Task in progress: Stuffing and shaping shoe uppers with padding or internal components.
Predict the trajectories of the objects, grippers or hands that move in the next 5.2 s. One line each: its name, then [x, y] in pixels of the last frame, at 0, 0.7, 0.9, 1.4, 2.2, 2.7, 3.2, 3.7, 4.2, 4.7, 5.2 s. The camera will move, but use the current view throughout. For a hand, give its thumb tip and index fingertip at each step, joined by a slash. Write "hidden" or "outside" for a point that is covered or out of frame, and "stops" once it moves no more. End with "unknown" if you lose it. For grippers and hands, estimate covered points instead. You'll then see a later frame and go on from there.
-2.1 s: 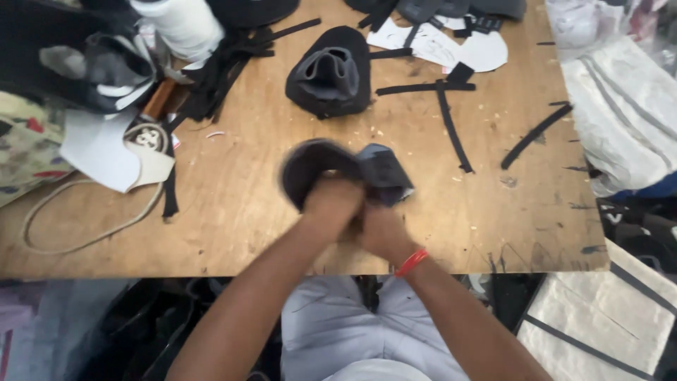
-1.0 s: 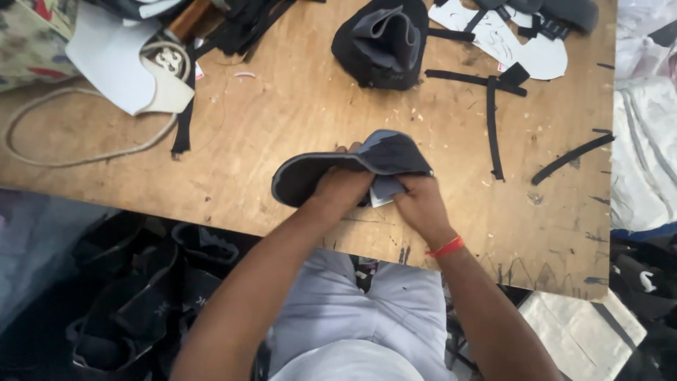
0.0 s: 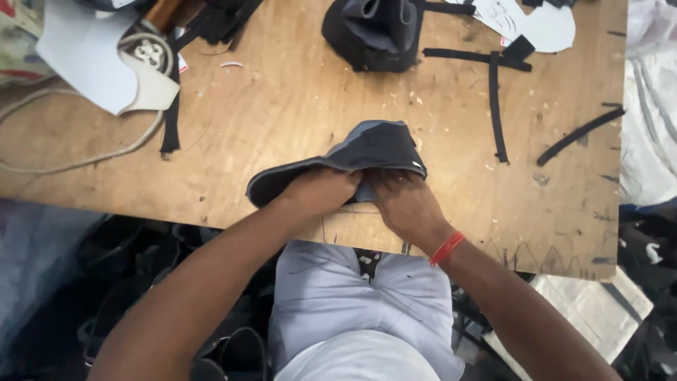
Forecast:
black and grey shoe upper: [347, 159] [347, 171] [352, 172] [326, 196] [394, 167] [398, 159] [394, 161] [398, 159] [393, 164] [399, 165] [408, 156]
left hand: [350, 182]/[356, 170] [348, 208]/[352, 174] [352, 223]/[351, 196] [377, 232]/[381, 203] [347, 173]/[356, 154] [353, 170]/[351, 159] [351, 191]/[357, 173] [357, 193]/[364, 174] [367, 200]/[363, 177] [385, 217]/[375, 170] [390, 245]/[385, 183]
right hand: [376, 200]/[375, 177] [353, 224]/[359, 192] [362, 201]/[361, 186] [369, 168]/[362, 142] [370, 175]/[367, 151] [377, 174]/[380, 149] [382, 158]/[380, 143] [393, 165]/[384, 146] [402, 176]/[397, 164] [397, 193]/[388, 176] [401, 176]/[392, 158]

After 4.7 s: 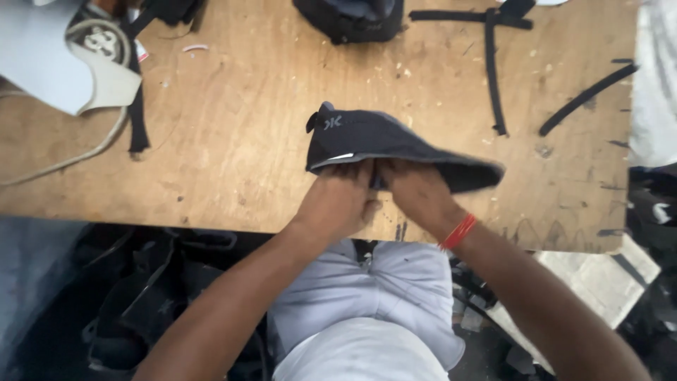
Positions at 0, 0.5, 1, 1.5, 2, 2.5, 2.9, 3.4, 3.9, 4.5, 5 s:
black and grey shoe upper: [350, 16] [350, 16] [350, 16] [350, 16] [306, 97] [165, 130] [365, 113] [379, 117] [382, 109] [390, 87] [381, 96]
left hand: [378, 205]/[365, 156] [385, 235]/[377, 170] [376, 246]/[389, 216] [263, 354]/[276, 280] [342, 202]/[320, 155] [274, 164]/[277, 122] [354, 174]/[342, 132] [352, 165]/[354, 146] [387, 163]/[379, 126] [370, 164]/[364, 127] [374, 168]/[368, 144]
right hand: [391, 178]/[381, 161] [394, 161]/[383, 141] [347, 187]/[336, 166] [377, 44]/[398, 44] [386, 43]/[406, 34] [455, 196]/[449, 176] [383, 149]/[373, 117] [379, 150]/[384, 127] [370, 131]/[374, 129] [355, 109]/[366, 96] [370, 132]/[381, 131]

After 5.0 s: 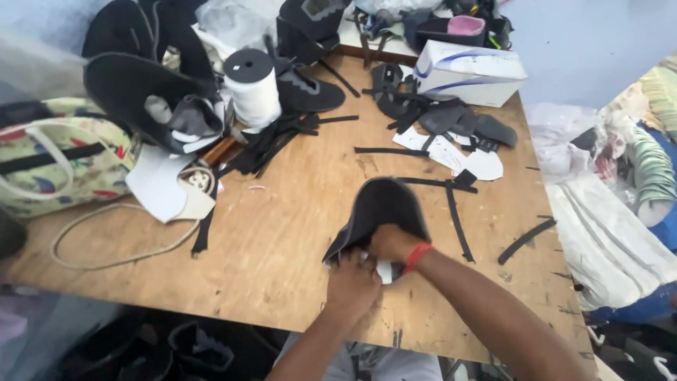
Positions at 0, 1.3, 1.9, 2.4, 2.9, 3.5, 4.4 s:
black and grey shoe upper: [379, 222] [392, 249] [361, 254] [358, 243] [373, 263] [375, 260] [326, 259]
left hand: [376, 273]/[371, 255] [367, 268]/[371, 264] [348, 293]/[355, 273] [355, 269]/[360, 250] [358, 279]/[366, 255] [358, 295]/[362, 280] [337, 261]/[341, 242]
right hand: [371, 251]/[379, 251] [376, 282]/[374, 280] [378, 275]/[374, 258] [378, 279]/[367, 248] [381, 282]/[372, 249] [383, 261]/[377, 257] [360, 269]/[356, 258]

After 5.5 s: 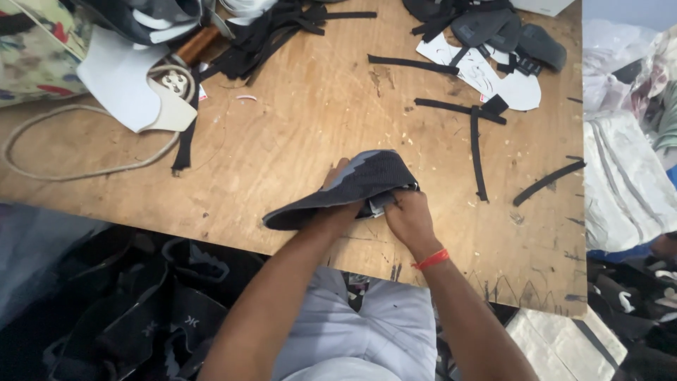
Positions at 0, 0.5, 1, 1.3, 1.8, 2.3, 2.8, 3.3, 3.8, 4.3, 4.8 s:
black and grey shoe upper: [351, 188] [355, 186] [348, 199] [348, 200] [342, 211] [370, 185] [381, 198] [388, 204] [391, 196] [388, 190] [390, 184]
left hand: [369, 189]/[371, 173] [368, 184]/[369, 167] [344, 219]/[352, 190] [349, 224]/[352, 192] [362, 252]/[367, 226] [366, 206]/[341, 170] [344, 212]/[341, 199] [351, 211]/[356, 186] [356, 205]/[356, 186] [354, 210]/[352, 197] [361, 207]/[359, 199]
right hand: [386, 200]/[384, 197] [374, 204]/[369, 191] [356, 234]/[363, 216] [361, 229]/[364, 214] [370, 219]/[372, 195] [368, 235]/[367, 241] [365, 206]/[356, 185] [381, 216]/[369, 188] [364, 209]/[371, 181] [378, 188]/[376, 178] [386, 186]/[381, 175]

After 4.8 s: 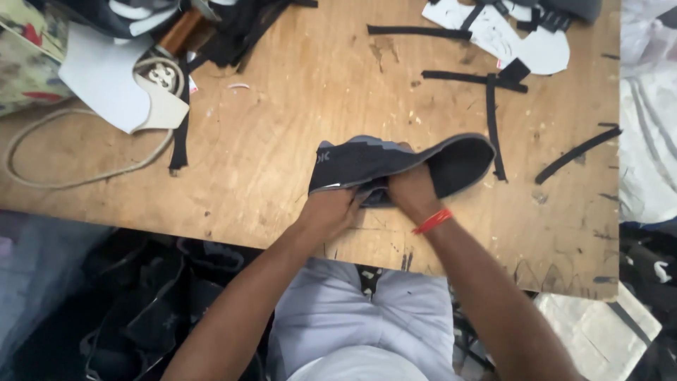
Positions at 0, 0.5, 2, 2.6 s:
black and grey shoe upper: [396, 168] [400, 179] [399, 187] [328, 272]
left hand: [365, 196]/[364, 187] [368, 211]/[362, 191] [381, 272]/[379, 218] [340, 242]/[362, 222]
right hand: [392, 170]/[387, 158] [406, 185]/[394, 165] [370, 210]/[364, 191] [388, 274]/[360, 259]

